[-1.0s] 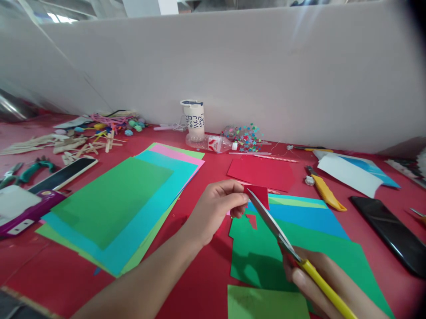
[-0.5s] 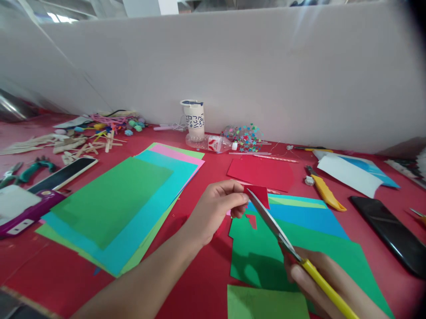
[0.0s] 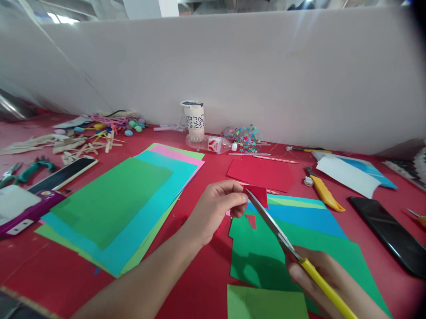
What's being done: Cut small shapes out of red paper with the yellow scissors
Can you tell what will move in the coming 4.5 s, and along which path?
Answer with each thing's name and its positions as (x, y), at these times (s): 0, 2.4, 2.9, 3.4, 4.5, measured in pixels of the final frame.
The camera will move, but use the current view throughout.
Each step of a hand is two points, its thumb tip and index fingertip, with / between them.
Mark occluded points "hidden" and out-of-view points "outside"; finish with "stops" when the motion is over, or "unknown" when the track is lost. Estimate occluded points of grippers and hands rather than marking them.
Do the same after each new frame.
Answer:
left hand: (248, 196)/(245, 204) (253, 197)/(251, 203) (253, 198)/(251, 204) (254, 198)/(252, 202) (249, 195)/(248, 193)

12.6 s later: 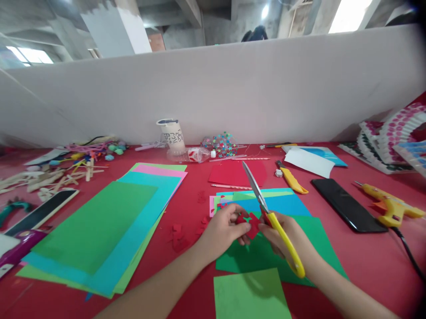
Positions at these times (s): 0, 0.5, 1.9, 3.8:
small piece of red paper: (250, 225) (241, 219) (226, 195) (234, 172)
left hand: (254, 226)/(248, 220) (247, 224)/(247, 224) (226, 196)/(224, 201) (234, 180)/(231, 190)
right hand: (257, 225)/(266, 231) (251, 219)/(261, 227) (257, 217)/(269, 228) (266, 225)/(270, 245)

